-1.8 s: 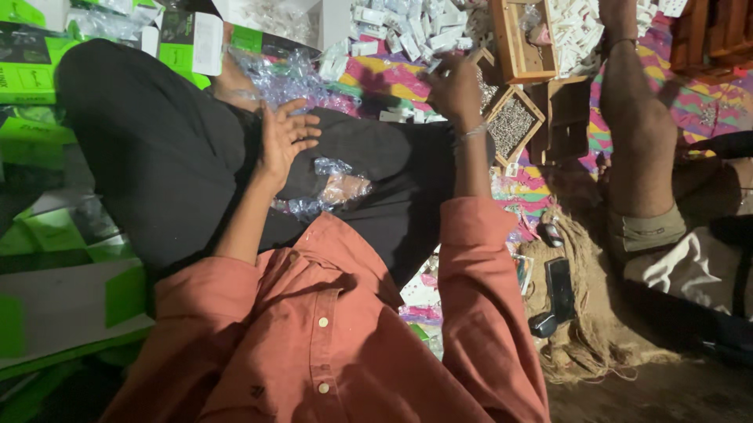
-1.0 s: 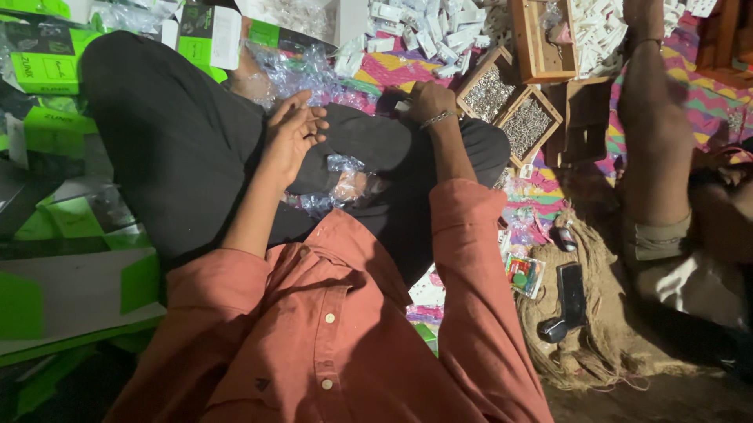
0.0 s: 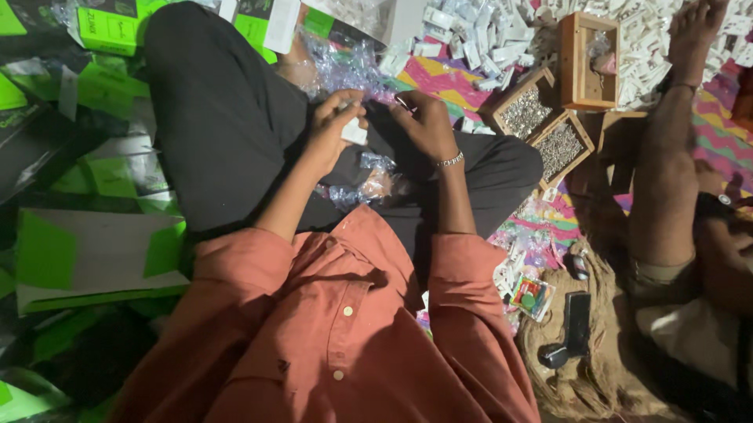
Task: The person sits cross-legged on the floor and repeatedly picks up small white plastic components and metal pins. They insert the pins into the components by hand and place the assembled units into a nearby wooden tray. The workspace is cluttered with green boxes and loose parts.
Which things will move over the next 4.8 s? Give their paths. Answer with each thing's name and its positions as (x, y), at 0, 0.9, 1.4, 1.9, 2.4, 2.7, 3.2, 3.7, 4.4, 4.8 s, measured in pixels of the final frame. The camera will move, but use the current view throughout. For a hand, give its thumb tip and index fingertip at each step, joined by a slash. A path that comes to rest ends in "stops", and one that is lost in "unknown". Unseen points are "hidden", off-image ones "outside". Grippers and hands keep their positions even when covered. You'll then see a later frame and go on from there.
white plastic component: (354, 130) (349, 120) (347, 117) (352, 121) (355, 123) (360, 122) (356, 123) (357, 119) (352, 113) (353, 112)
thin metal tool: (404, 103) hidden hidden (365, 124) hidden hidden hidden hidden hidden hidden
left hand: (357, 107)/(363, 98) (340, 94)/(351, 101) (337, 93)/(345, 103) (343, 100)/(355, 106) (348, 100)/(360, 109) (358, 106)/(365, 110) (351, 105)/(358, 109) (355, 115)/(357, 116) (358, 122)/(362, 117) (358, 111)/(363, 117)
right hand: (391, 106)/(398, 97) (365, 129)/(372, 123) (358, 146)/(357, 139) (358, 132)/(357, 126) (363, 131)/(366, 135) (363, 132)/(371, 135) (356, 139)/(359, 130) (356, 138)/(366, 138) (357, 139)/(356, 145) (361, 132)/(367, 136)

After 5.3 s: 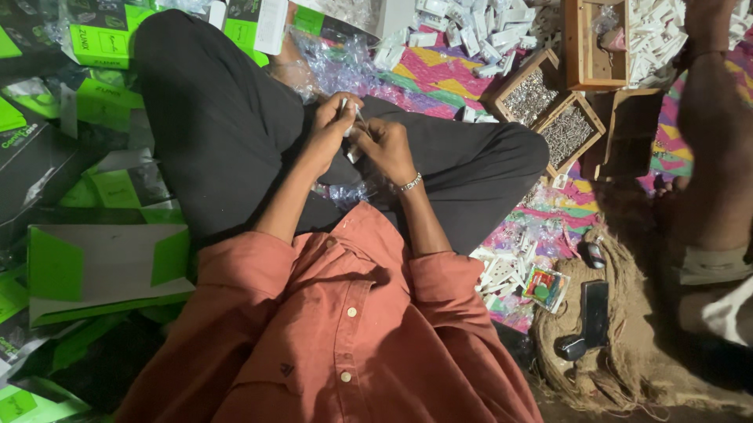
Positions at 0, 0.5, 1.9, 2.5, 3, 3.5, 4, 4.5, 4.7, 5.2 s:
white plastic component: (349, 108) (353, 112) (368, 122) (368, 115) (361, 111) (366, 113) (354, 111) (361, 105) (354, 107) (346, 106)
thin metal tool: (360, 119) hidden hidden hidden hidden hidden hidden hidden hidden (378, 97)
left hand: (353, 105)/(361, 110) (357, 112)/(355, 106) (372, 132)/(372, 119) (362, 110)/(372, 107) (356, 110)/(365, 103) (359, 110)/(367, 106) (365, 115)/(366, 106) (359, 109)/(364, 95) (348, 101)/(359, 99) (347, 101)/(353, 91)
right hand: (354, 131)/(358, 140) (375, 113)/(379, 117) (389, 103)/(389, 118) (384, 101)/(385, 107) (371, 118)/(376, 108) (382, 110)/(388, 112) (454, 68)/(468, 54) (367, 99)/(365, 110) (367, 103)/(368, 110) (373, 108)/(379, 91)

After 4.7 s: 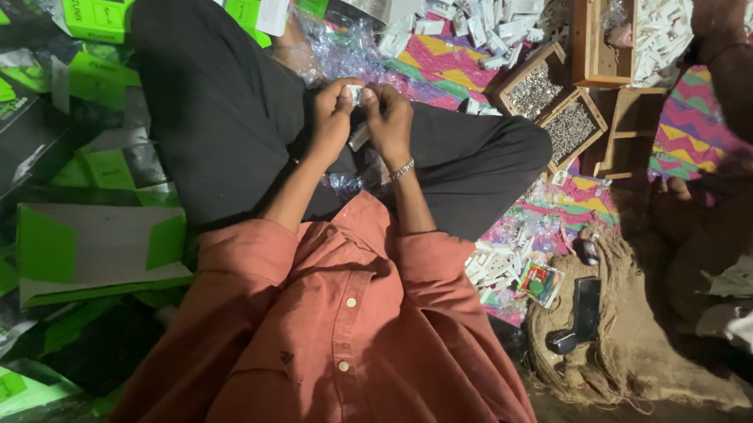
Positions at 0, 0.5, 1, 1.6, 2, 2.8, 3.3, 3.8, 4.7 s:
small clear plastic wrapper: hidden hidden hidden (377, 93) (379, 93) hidden hidden hidden (246, 150)
left hand: (350, 89)/(360, 87) (349, 88)/(355, 78) (356, 92)/(359, 87) (361, 92)/(354, 94) (368, 99)/(366, 74) (367, 111)/(372, 75) (370, 119)/(371, 80) (369, 115)/(375, 97) (360, 108)/(365, 108)
right hand: (369, 91)/(370, 99) (375, 96)/(382, 79) (371, 90)/(376, 94) (385, 99)/(386, 85) (381, 96)/(382, 85) (386, 90)/(383, 88) (392, 84)/(393, 83) (372, 98)/(374, 100) (403, 72)/(405, 70)

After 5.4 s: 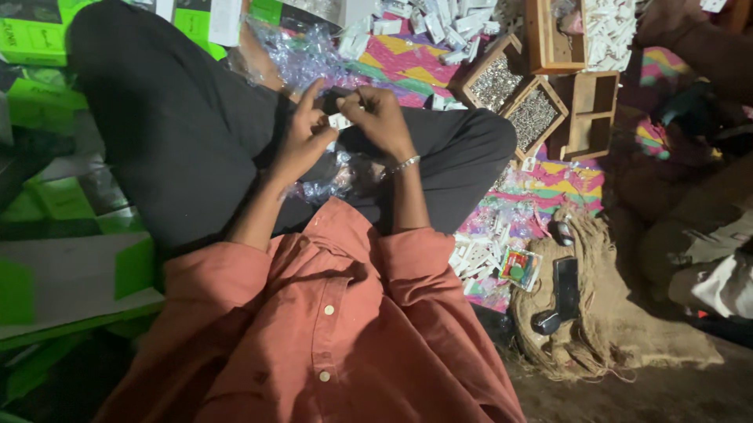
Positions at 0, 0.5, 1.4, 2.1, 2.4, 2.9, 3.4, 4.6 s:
white plastic component: (339, 121) (336, 123) (330, 127) (315, 106) (316, 107) (310, 103) (309, 102) (317, 113)
left hand: (331, 132)/(328, 89) (335, 124)/(338, 108) (273, 87)/(265, 78) (319, 105)/(322, 92) (321, 105)/(325, 94) (323, 108)/(322, 103) (311, 100)/(312, 86) (316, 106)/(313, 107)
right hand: (341, 104)/(349, 114) (537, 8)/(524, 24) (324, 141)/(327, 111) (342, 115)/(339, 105) (334, 119)/(330, 105) (333, 135)/(328, 122) (322, 120)/(329, 118) (330, 114)/(335, 108)

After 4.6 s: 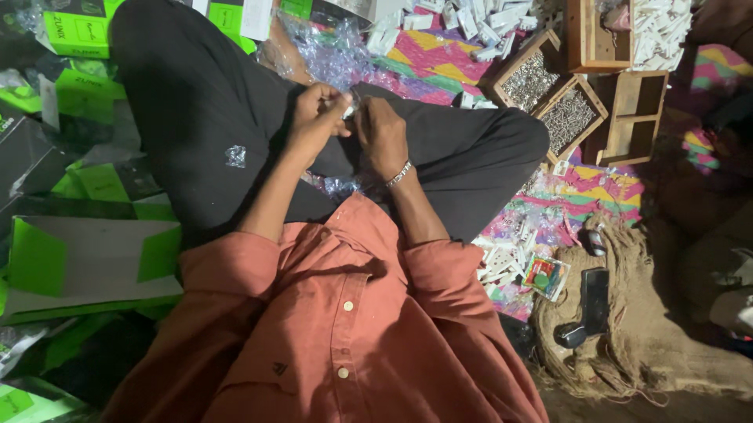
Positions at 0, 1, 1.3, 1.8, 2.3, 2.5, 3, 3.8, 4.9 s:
white plastic component: (347, 108) (358, 107) (359, 113) (303, 86) (352, 100) (345, 97) (350, 96) (321, 84) (347, 91)
left hand: (346, 100)/(343, 101) (353, 113)/(359, 94) (363, 121)/(360, 98) (304, 78)/(320, 81) (344, 97)/(355, 101) (338, 90)/(348, 95) (347, 93)/(356, 104) (321, 70)/(330, 74) (342, 83)/(351, 90)
right hand: (360, 109)/(365, 103) (387, 83)/(380, 90) (381, 88)/(377, 90) (358, 104)/(357, 107) (370, 93)/(370, 93) (374, 102)/(379, 88) (356, 101)/(363, 104) (358, 139)/(344, 129) (418, 74)/(442, 66)

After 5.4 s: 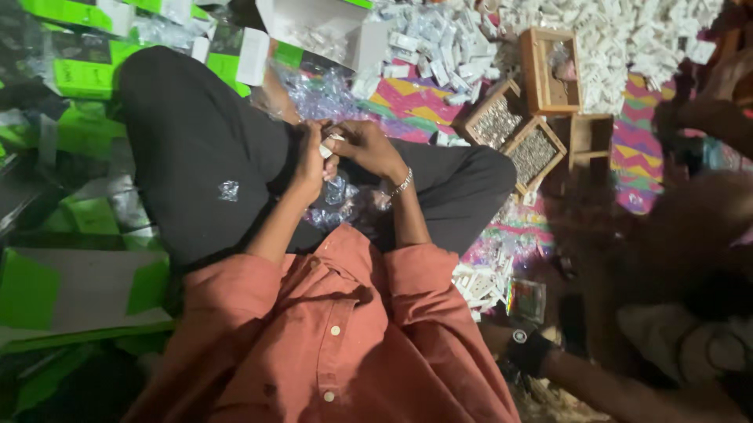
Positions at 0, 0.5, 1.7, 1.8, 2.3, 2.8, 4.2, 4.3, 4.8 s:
white plastic component: hidden hidden hidden (372, 94) (386, 93) (331, 150) (324, 147) (326, 150) (316, 147)
left hand: (313, 125)/(335, 130) (350, 142)/(355, 144) (390, 230)/(414, 227) (357, 188)/(377, 180) (329, 156)/(333, 160) (324, 144)/(339, 138) (326, 149)/(336, 144) (326, 151)/(337, 143) (320, 151)/(325, 140)
right hand: (332, 144)/(330, 137) (504, 54)/(515, 38) (370, 107)/(378, 113) (358, 94)/(372, 86) (371, 88)/(385, 66) (340, 156)/(342, 128) (344, 175)/(342, 172) (342, 180)/(340, 173) (329, 179)/(325, 159)

